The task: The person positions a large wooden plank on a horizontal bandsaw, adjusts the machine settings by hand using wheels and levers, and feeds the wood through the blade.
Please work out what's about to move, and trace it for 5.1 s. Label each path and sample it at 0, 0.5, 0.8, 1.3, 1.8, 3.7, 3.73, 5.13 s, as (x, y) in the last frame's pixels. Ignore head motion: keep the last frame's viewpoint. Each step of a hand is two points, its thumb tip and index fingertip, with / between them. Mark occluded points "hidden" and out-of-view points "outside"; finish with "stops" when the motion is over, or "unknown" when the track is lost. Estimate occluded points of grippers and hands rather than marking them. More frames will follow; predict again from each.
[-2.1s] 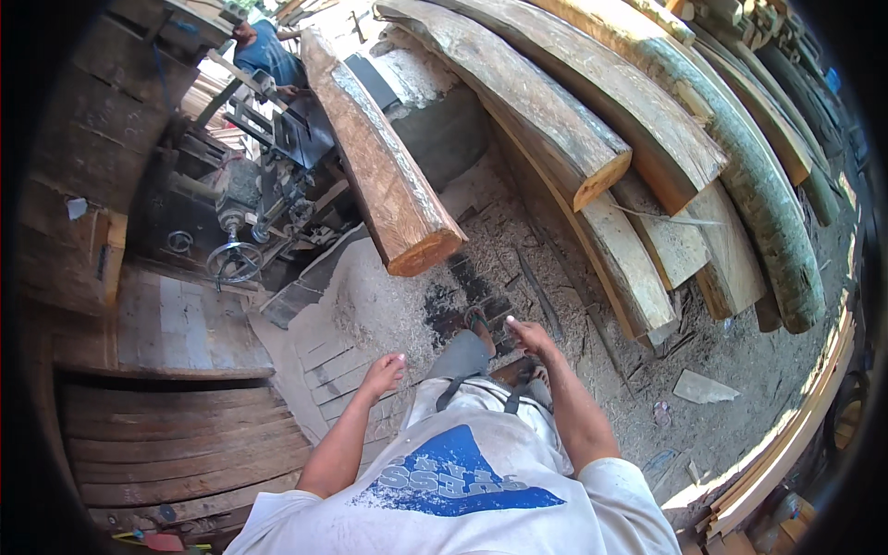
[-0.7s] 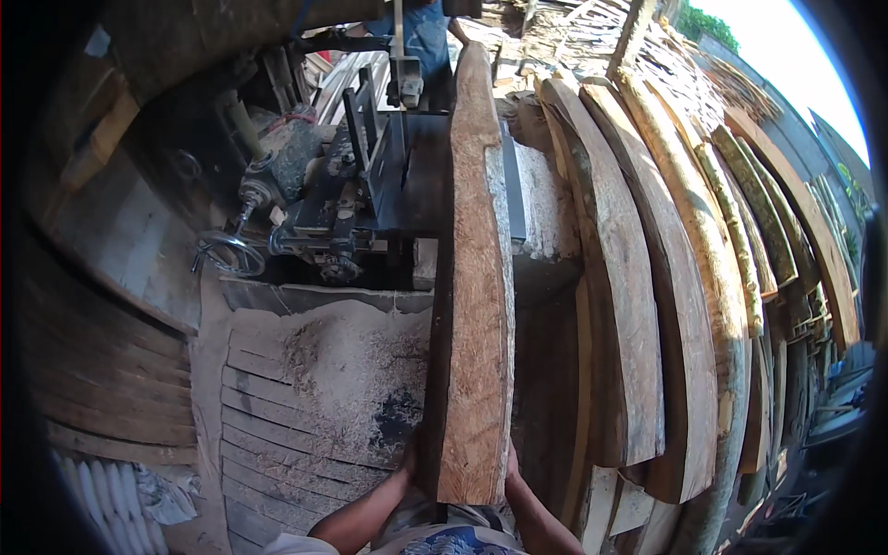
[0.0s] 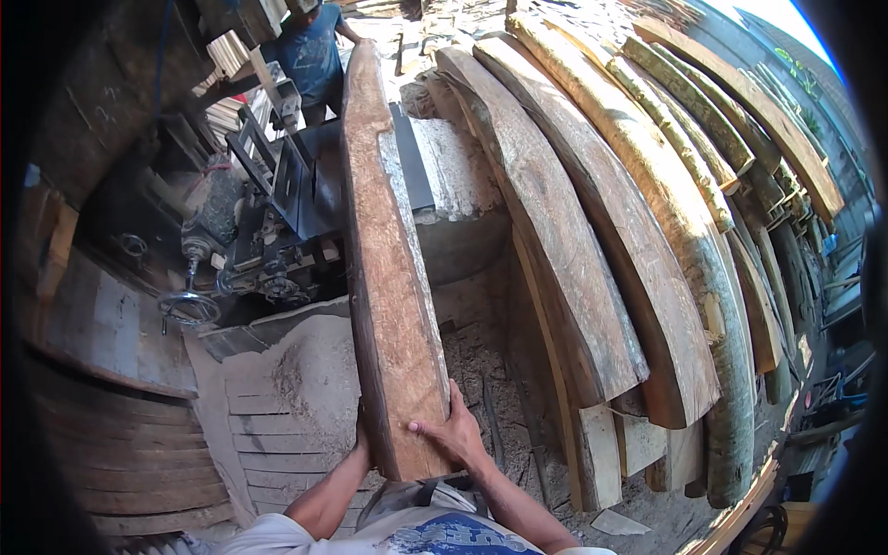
large wooden beam: (387, 257) (412, 257) (410, 257) (421, 271) (388, 390) outside outside outside
left hand: (370, 404)/(397, 410) (474, 448)/(427, 438) (474, 446)/(439, 436) (438, 415)/(465, 415) (407, 503)/(435, 496) unknown
right hand: (417, 425)/(456, 385) (517, 393)/(490, 394) (518, 387)/(491, 388) (514, 359)/(487, 360) (481, 460)/(452, 455) outside outside outside

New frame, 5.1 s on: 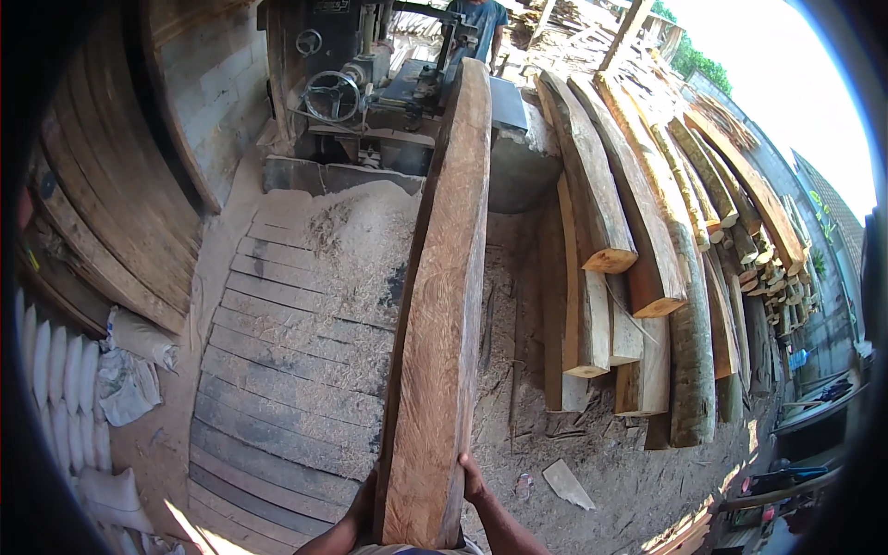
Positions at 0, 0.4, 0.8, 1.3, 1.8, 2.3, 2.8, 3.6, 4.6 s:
large wooden beam: (444, 284) (449, 251) (452, 227) (455, 189) (460, 155) (464, 131) (466, 110) (469, 66) (469, 69)
left hand: (373, 467)/(404, 472) (384, 437)/(413, 444) (391, 401)/(419, 409) unknown
right hand: (462, 456)/(446, 446) (466, 424)/(452, 417) (472, 387)/(456, 384) (477, 337)/(462, 339) (485, 272)/(471, 281) (488, 226)/(475, 238) (491, 186)/(478, 200) (482, 144)/(484, 151) (480, 104)/(484, 111)

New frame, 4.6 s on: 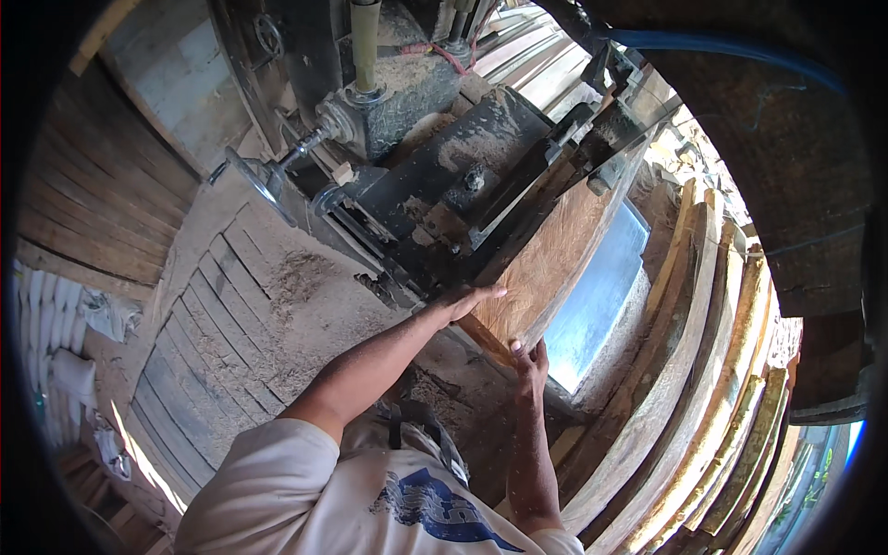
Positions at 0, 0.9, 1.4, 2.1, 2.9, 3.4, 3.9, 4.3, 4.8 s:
large wooden beam: (562, 236) (594, 196) (594, 196) (594, 196) (514, 418) (534, 377) stops
saw fence adjustment knob: (379, 289) (379, 289) (379, 289) (379, 289) (379, 289) (379, 289) (363, 270) (359, 271) (366, 274)
left hand: (505, 295)/(496, 290) (380, 365)/(376, 364) (389, 376)/(375, 378) (460, 374)/(454, 344) outside/(389, 545) (358, 288)/(386, 302) (371, 278)/(371, 276) (374, 280)/(368, 271) (359, 257)/(352, 262)
right hand: (516, 342)/(533, 327) (557, 332)/(564, 325) (536, 411)/(546, 406) (449, 483)/(470, 478) outside (371, 500)/(384, 491) (406, 370)/(406, 365) (407, 286)/(416, 295) (360, 274)/(373, 280)

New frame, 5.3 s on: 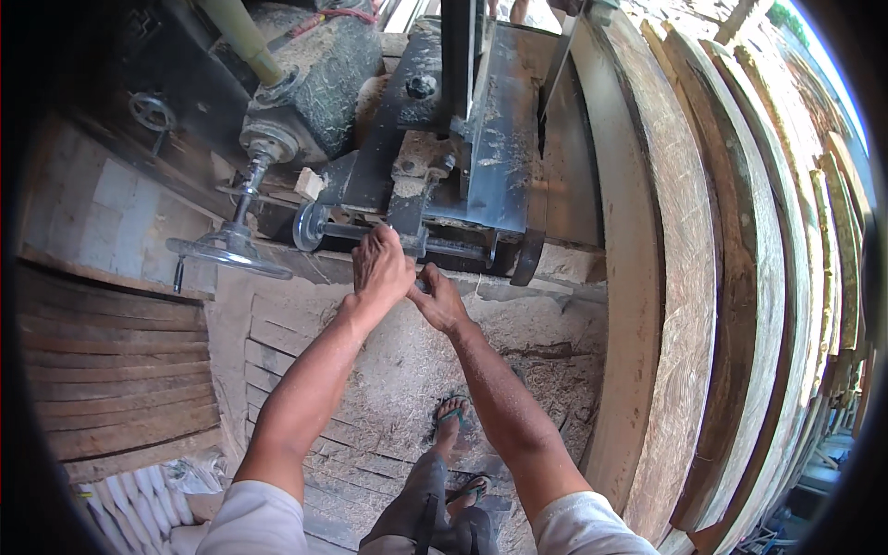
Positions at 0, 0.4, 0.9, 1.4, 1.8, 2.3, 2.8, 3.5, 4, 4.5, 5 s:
large wooden beam: (659, 264) (659, 264) (619, 349) (522, 506) outside outside outside outside outside outside outside
left hand: (405, 250)/(387, 236) (411, 301)/(396, 280) (522, 525)/(542, 515) outside outside outside outside outside outside outside outside
right hand: (398, 286)/(424, 284) (536, 492)/(550, 458) (618, 527)/(592, 508) outside/(504, 549) outside outside outside outside outside outside unknown

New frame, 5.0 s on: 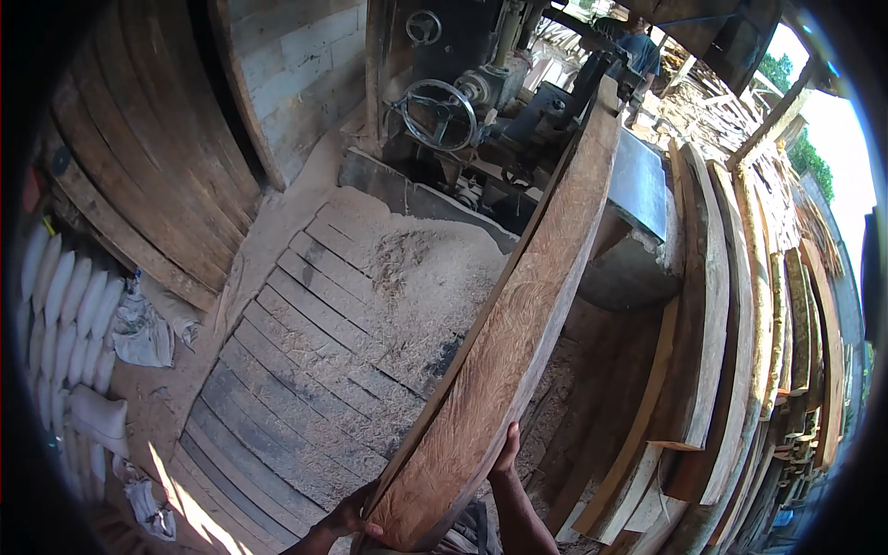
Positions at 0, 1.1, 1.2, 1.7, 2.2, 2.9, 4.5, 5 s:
large wooden beam: (524, 305) (578, 177) (569, 184) (591, 143) (598, 106) (689, 195) stops
bark-edged wooden slab: hidden hidden hidden hidden hidden hidden (649, 201) (656, 328)
left hand: (383, 536)/(383, 485) (509, 345)/(490, 314) (517, 328)/(497, 300) (552, 232)/(537, 227) (568, 171)/(554, 178) (564, 193)/(547, 195) (464, 364)/(443, 339) (431, 491)/(420, 465)

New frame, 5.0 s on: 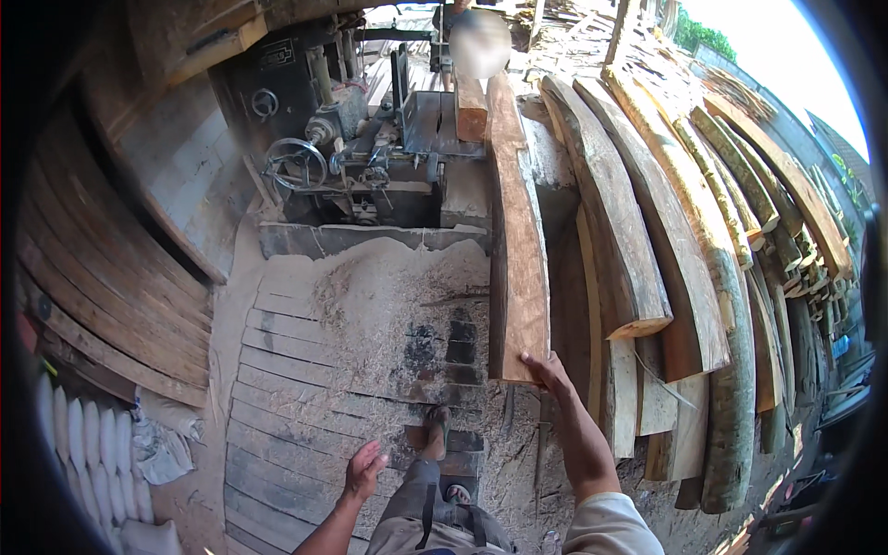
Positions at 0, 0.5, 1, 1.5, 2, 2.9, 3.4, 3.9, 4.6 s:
bark-edged wooden slab: (518, 229) (478, 412) (434, 554) (416, 527) (415, 510) (415, 427) (418, 359) (423, 268) (440, 172)
left hand: (385, 457)/(377, 442) (450, 540)/(448, 533) outside outside outside outside (408, 542)/(407, 542) (411, 456)/(411, 462) (432, 269)/(424, 278)
right hand: (523, 355)/(531, 356) (479, 543)/(486, 533) outside/(477, 546) outside/(467, 539) (443, 548)/(462, 528) (442, 492)/(464, 473) (446, 428)/(464, 412) (449, 334)/(467, 326) (448, 270)/(466, 257)

